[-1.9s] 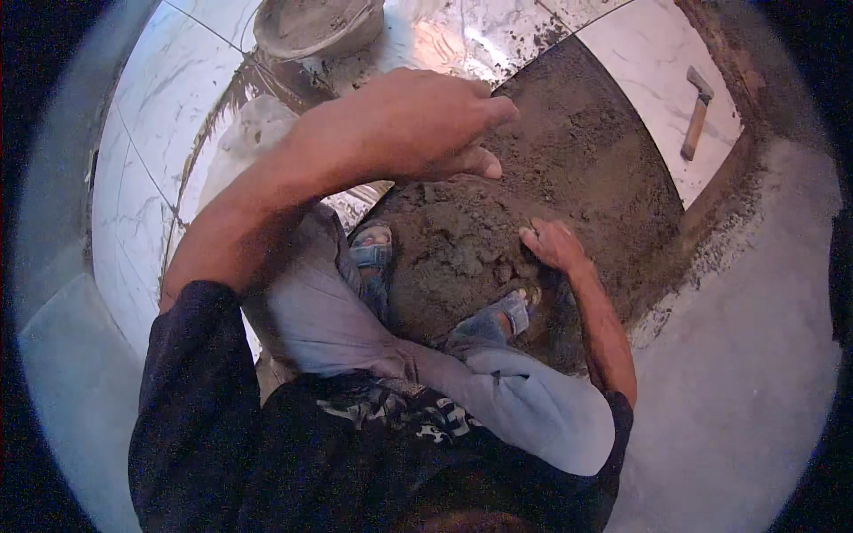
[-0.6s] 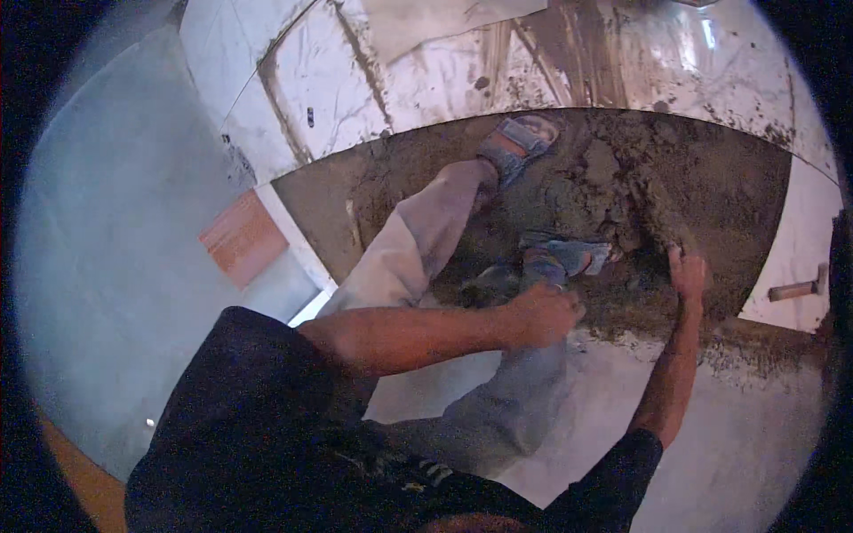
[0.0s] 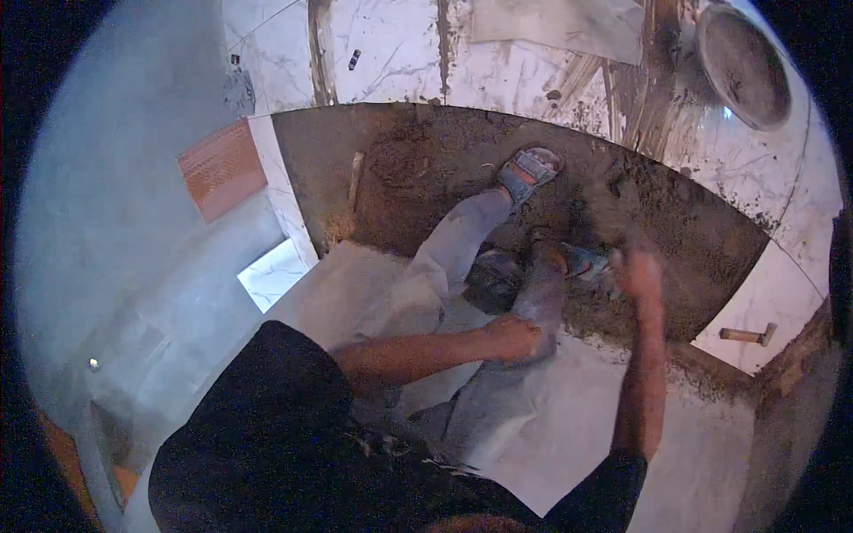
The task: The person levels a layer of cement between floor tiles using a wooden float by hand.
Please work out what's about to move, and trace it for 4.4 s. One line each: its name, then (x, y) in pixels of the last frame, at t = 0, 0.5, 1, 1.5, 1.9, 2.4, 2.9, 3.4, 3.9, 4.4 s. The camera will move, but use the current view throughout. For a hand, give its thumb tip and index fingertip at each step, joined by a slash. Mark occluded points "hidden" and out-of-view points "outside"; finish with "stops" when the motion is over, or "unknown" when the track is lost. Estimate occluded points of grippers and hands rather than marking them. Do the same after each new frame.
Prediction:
long wooden float: (621, 240) (544, 198) (680, 240) (647, 244) (637, 269) (584, 351) (564, 369) (533, 368) (507, 391) (496, 407)
left hand: (526, 349)/(530, 334) (510, 323)/(515, 312) (497, 313)/(501, 301) (488, 296)/(489, 283) (489, 269)/(490, 258) (455, 197)/(456, 192) (422, 169)/(418, 169) (506, 237)/(505, 225) (523, 299)/(537, 297) (475, 315)/(480, 310)
right hand: (617, 252)/(631, 241) (523, 209)/(535, 203) (677, 270)/(687, 272) (633, 243)/(640, 248) (617, 276)/(627, 279) (576, 354)/(579, 359) (560, 367)/(554, 371) (523, 370)/(519, 372) (486, 396)/(480, 396) (469, 411)/(470, 408)

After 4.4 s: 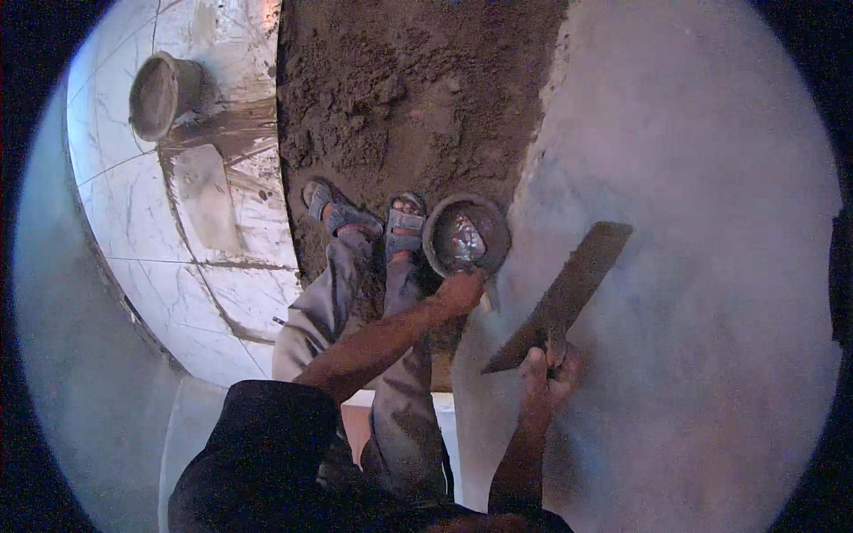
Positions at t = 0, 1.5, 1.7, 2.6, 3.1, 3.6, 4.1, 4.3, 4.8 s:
long wooden float: (565, 296) (526, 195) (502, 192) (506, 65) (469, 96) (513, 17) (492, 3) outside (491, 9)
black mortar bucket with trowel: (467, 237) (275, 223) (240, 232) (223, 213) stops
left hand: (478, 281)/(476, 273) (261, 250)/(267, 246) (224, 254)/(231, 247) (260, 292)/(258, 261) (284, 240)/(277, 201) (266, 253)/(253, 219) (263, 249)/(249, 217) (268, 241)/(255, 209) (252, 259)/(237, 232)
right hand: (534, 351)/(552, 342) (531, 243)/(553, 233) (508, 228)/(523, 224) (485, 77)/(503, 77) (462, 107)/(476, 110) outside/(514, 6) outside/(491, 2) outside/(489, 2) outside

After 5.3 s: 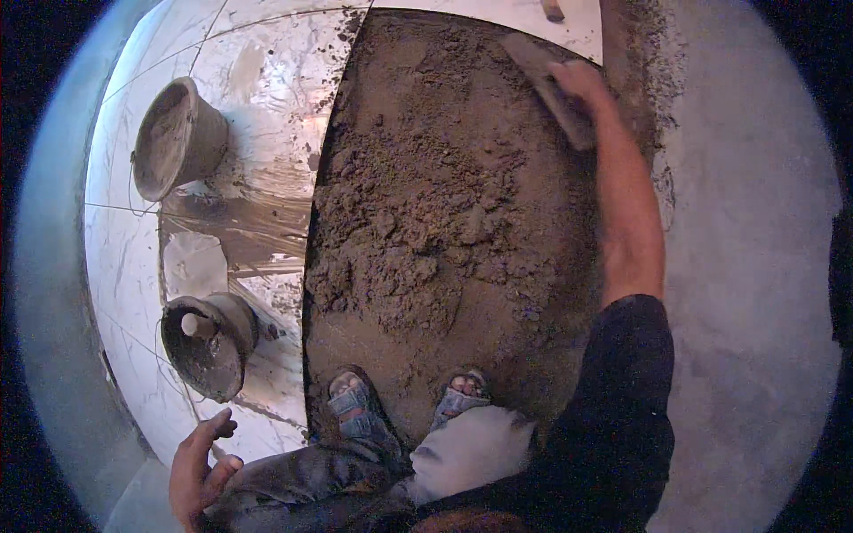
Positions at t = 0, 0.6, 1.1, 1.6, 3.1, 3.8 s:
long wooden float: (550, 88) (523, 119) (558, 135) (499, 182) (452, 140) (527, 127)
left hand: (250, 464)/(226, 407) (242, 473)/(218, 418) (239, 478)/(215, 430) (256, 482)/(229, 419) (256, 504)/(228, 445) outside/(242, 480)
right hand: (556, 62)/(568, 66) (527, 77)/(520, 85) (555, 126)/(559, 126) (499, 202)/(514, 190) (455, 153)/(469, 136) (518, 108)/(532, 108)

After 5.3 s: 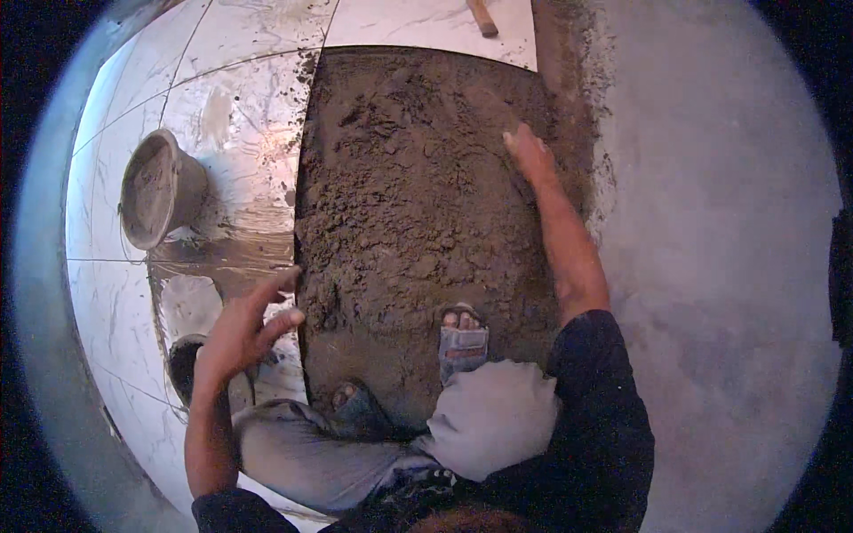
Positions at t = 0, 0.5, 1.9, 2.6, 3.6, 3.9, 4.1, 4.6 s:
long wooden float: (509, 131) (494, 114) (534, 219) (540, 190) (529, 286) (491, 203) (509, 167) (508, 139)
left hand: (299, 316)/(292, 269) (266, 211)/(251, 183) (266, 234)/(250, 199) (258, 234)/(251, 199) (261, 231)/(252, 197) (263, 232)/(251, 197) (268, 233)/(252, 195) (257, 228)/(253, 197)
right hand: (509, 129)/(524, 129) (497, 129)/(511, 123) (548, 208)/(548, 231) (558, 180)/(550, 194) (548, 269)/(541, 279) (506, 196)/(498, 209) (518, 148)/(510, 163) (519, 105)/(510, 121)

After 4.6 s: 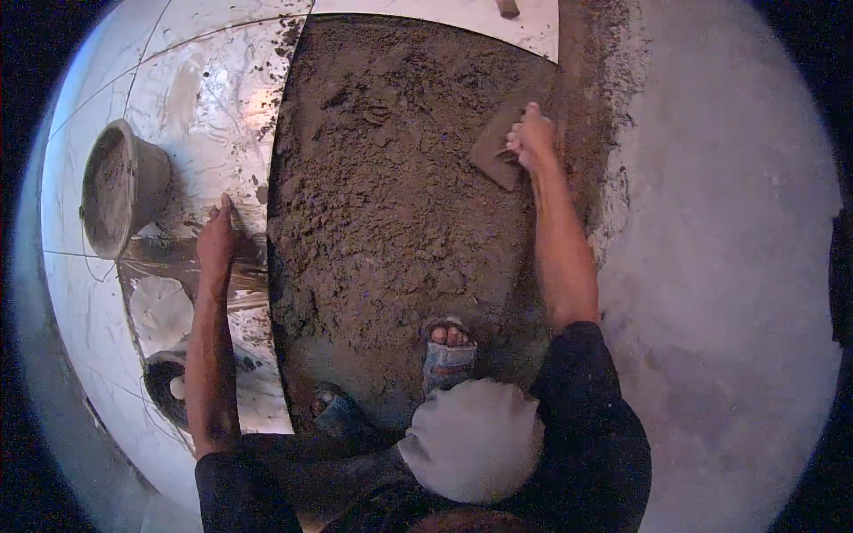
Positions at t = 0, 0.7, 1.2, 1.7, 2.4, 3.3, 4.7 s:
long wooden float: (513, 133) (518, 120) (433, 83) (422, 108) (450, 125) (396, 216) (402, 239)
right hand: (531, 96)/(518, 113) (525, 108)/(528, 124) (433, 94)/(447, 84) (412, 100)/(428, 99) (441, 156)/(464, 152) (405, 252)/(420, 234) (397, 223)/(414, 215)

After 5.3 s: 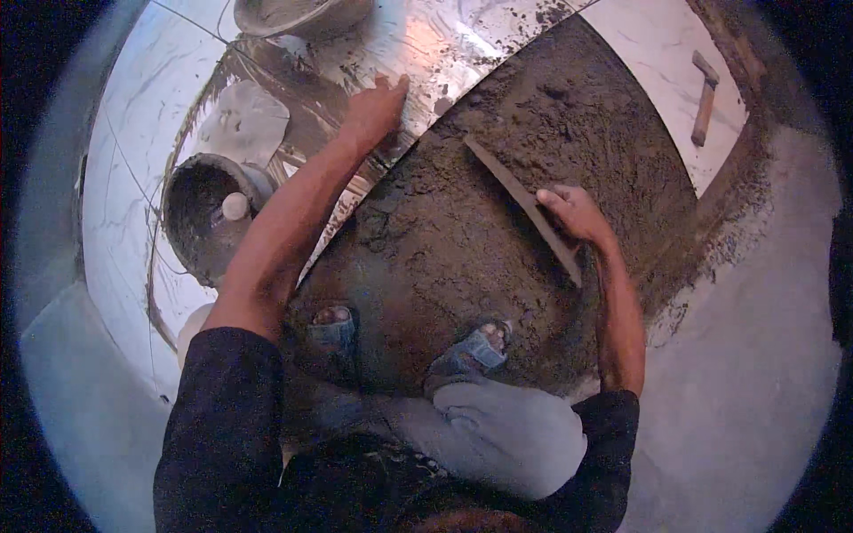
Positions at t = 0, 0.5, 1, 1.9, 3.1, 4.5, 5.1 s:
long wooden float: (525, 207) (574, 179) (602, 222) (477, 191) (499, 194) (461, 214) (474, 201)
right hand: (540, 196)/(543, 202) (588, 170)/(589, 180) (623, 225)/(608, 230) (485, 186)/(500, 192) (513, 193)/(528, 191) (475, 217)/(490, 208) (476, 206)/(493, 196)

